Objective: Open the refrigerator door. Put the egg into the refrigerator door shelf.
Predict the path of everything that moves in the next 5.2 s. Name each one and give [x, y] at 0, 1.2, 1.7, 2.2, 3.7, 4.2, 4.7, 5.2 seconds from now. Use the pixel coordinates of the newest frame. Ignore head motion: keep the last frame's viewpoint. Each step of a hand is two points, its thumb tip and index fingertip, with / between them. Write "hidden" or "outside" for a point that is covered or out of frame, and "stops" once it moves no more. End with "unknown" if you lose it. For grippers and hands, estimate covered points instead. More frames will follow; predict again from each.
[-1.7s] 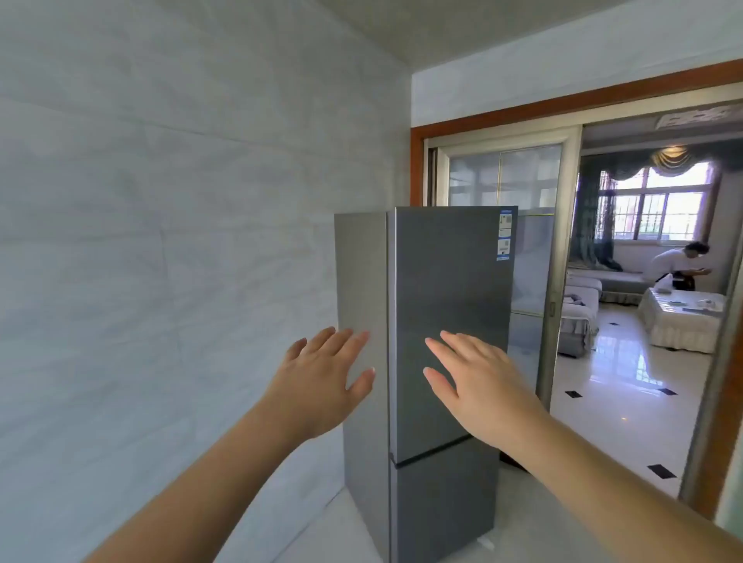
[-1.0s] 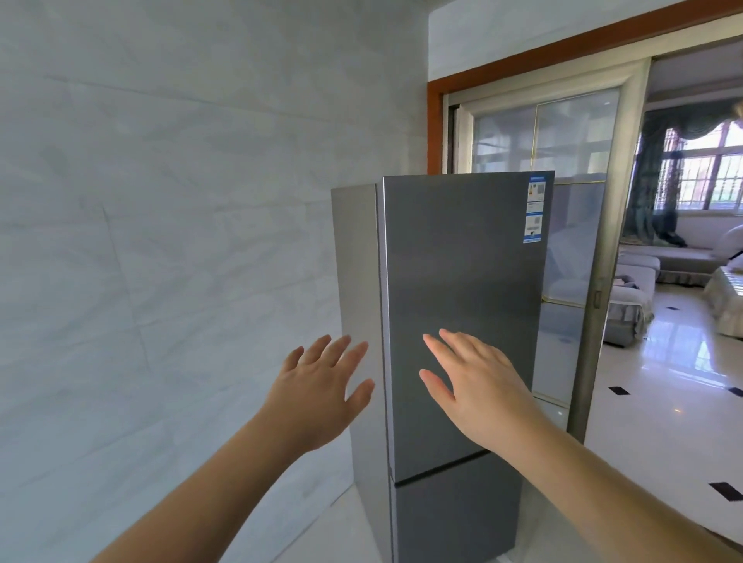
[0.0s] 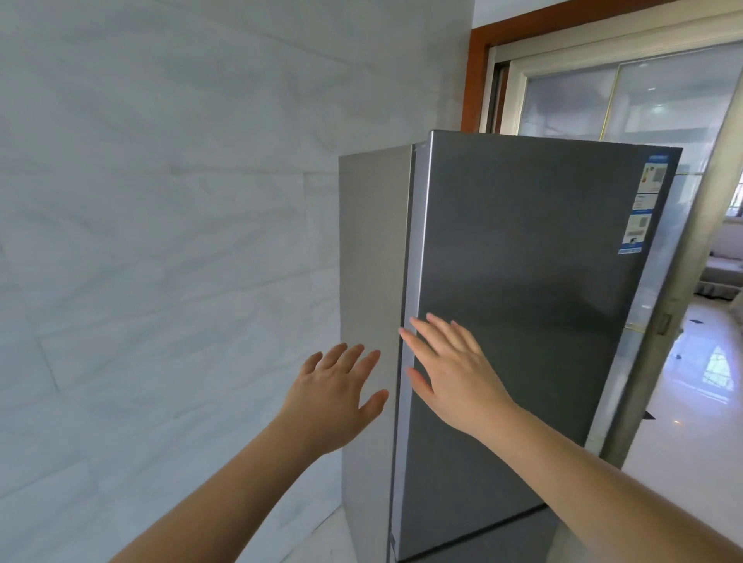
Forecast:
gray upper refrigerator door: [522, 348] [514, 318] [531, 338] [607, 366] outside outside outside outside
left hand: [387, 386]/[379, 342] [424, 369]/[406, 374] [446, 395]/[432, 398] [556, 496]/[524, 472] outside outside [675, 400]/[710, 373] [689, 401]/[720, 374]
right hand: [406, 364]/[401, 325] [450, 338]/[443, 319] [461, 334]/[453, 330] [592, 422]/[583, 401] outside outside outside outside

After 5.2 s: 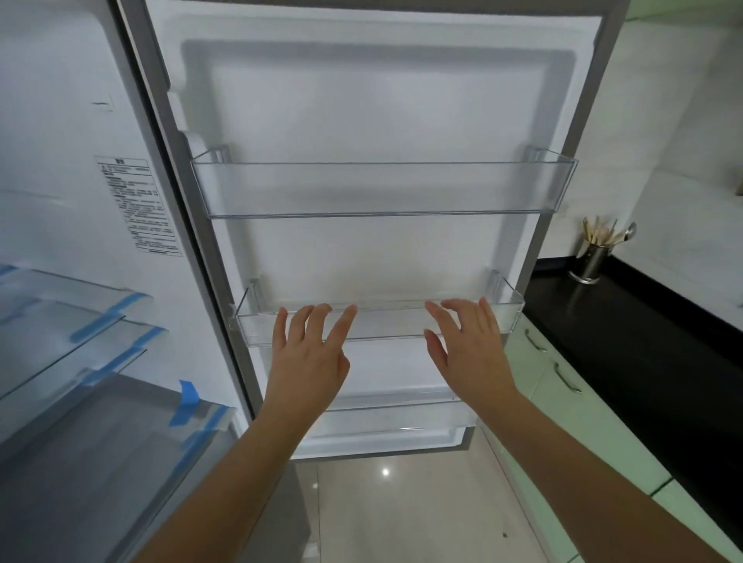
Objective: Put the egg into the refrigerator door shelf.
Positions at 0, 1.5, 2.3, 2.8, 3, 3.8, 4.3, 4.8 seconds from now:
left hand: [330, 351]/[343, 307] [346, 409]/[314, 361] [286, 492]/[276, 406] outside/[466, 446] outside/[696, 539] unknown
right hand: [434, 328]/[434, 304] [416, 372]/[415, 352] [362, 487]/[384, 435] outside/[593, 549] outside unknown

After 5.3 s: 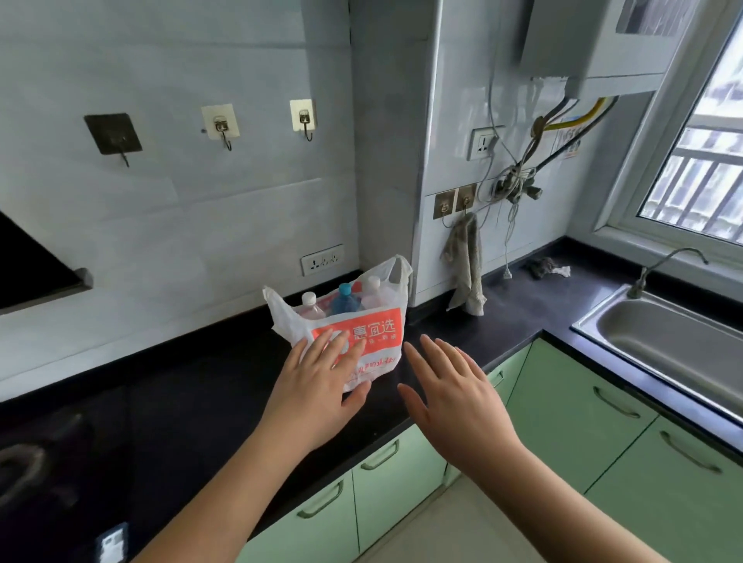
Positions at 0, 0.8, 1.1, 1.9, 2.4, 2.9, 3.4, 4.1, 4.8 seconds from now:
white and orange plastic shopping bag: [354, 334] [354, 334] [354, 334] [357, 344] [358, 352] stops
left hand: [371, 378]/[363, 331] [343, 329]/[338, 294] [347, 326]/[336, 292] [359, 350]/[351, 346] [341, 379]/[340, 373] [346, 369]/[326, 354] [336, 373]/[310, 347] [339, 376]/[322, 358] [343, 413]/[345, 406]
right hand: [401, 387]/[414, 357] [351, 316]/[360, 304] [356, 322]/[365, 310] [376, 339]/[377, 340] [399, 347]/[385, 336] [391, 332]/[389, 325] [388, 332]/[387, 315] [393, 351]/[381, 339] [390, 369]/[390, 368]

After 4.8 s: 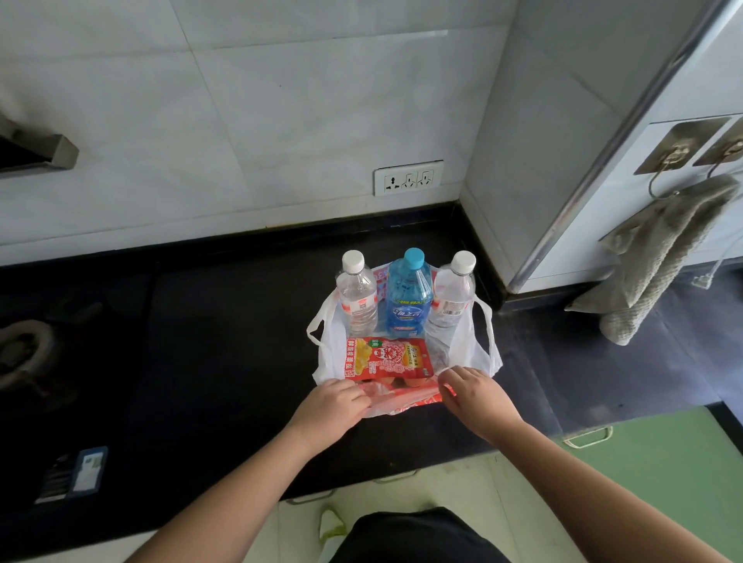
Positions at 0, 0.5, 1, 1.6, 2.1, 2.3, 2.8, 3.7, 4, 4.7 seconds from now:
red food packet: [388, 358] [388, 358] [391, 359] [393, 343] [353, 320] [335, 331] [299, 338] [170, 431] [166, 553] hidden
brown egg: hidden hidden hidden hidden [403, 365] [401, 364] [393, 344] [361, 398] [353, 439] outside
left hand: [359, 422]/[365, 413] [370, 411]/[371, 402] [394, 375]/[392, 342] [383, 389]/[382, 345] [339, 342]/[339, 334] [331, 347]/[332, 338] [305, 348]/[305, 340] [178, 436]/[192, 410] [174, 549]/[178, 509] outside
right hand: [442, 389]/[444, 386] [443, 395]/[439, 383] [438, 367]/[435, 351] [429, 365]/[430, 348] [395, 372]/[398, 349] [392, 375]/[399, 350] [382, 336]/[386, 337] [369, 381]/[353, 373] [363, 421]/[328, 419] outside

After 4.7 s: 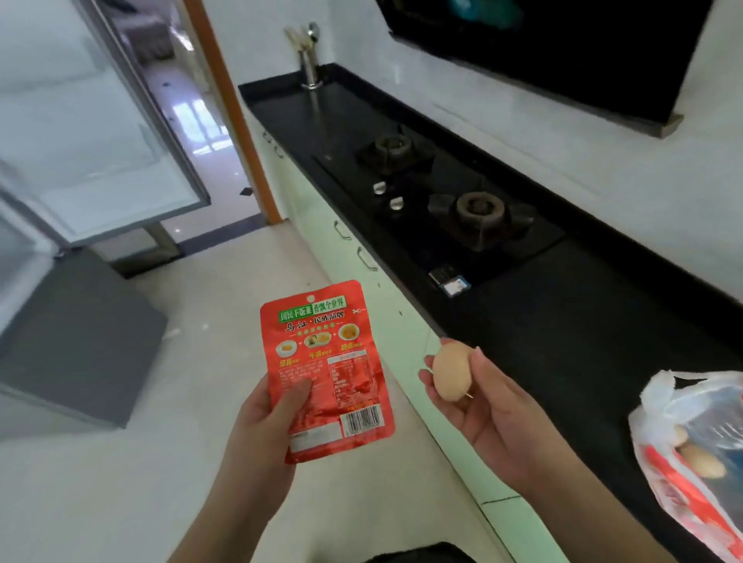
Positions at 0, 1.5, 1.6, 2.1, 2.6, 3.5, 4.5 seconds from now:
red food packet: [326, 370] outside outside outside outside outside outside
brown egg: [453, 370] [66, 187] [49, 184] outside outside outside outside
left hand: [308, 381]/[317, 364] outside outside outside outside outside outside
right hand: [476, 352]/[440, 344] [56, 160]/[53, 178] [41, 161]/[33, 176] outside outside outside [3, 81]/outside

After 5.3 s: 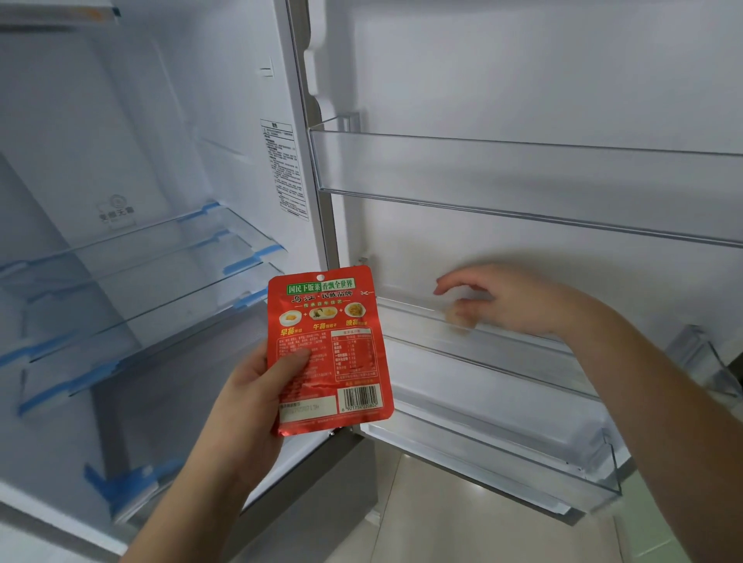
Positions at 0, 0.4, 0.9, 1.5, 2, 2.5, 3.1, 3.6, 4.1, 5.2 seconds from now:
red food packet: [329, 349] [310, 379] [227, 437] [148, 459] [159, 446] [174, 426] [167, 423] [167, 425] [154, 424] [148, 421]
left hand: [306, 350]/[317, 339] [285, 379]/[293, 369] [203, 444]/[208, 431] [117, 462]/[134, 459] [133, 468]/[137, 463] [144, 451]/[136, 444] [147, 442]/[147, 437] [186, 462]/[179, 462] [172, 453]/[153, 433] [163, 472]/[140, 461]
right hand: [453, 308]/[436, 295] [405, 285]/[391, 282] [271, 390]/[260, 399] [184, 444]/[177, 439] [187, 437]/[182, 430] [196, 414]/[197, 410] [191, 400]/[193, 408] [203, 462]/[192, 439] [188, 459]/[175, 440] [175, 456]/[173, 436]

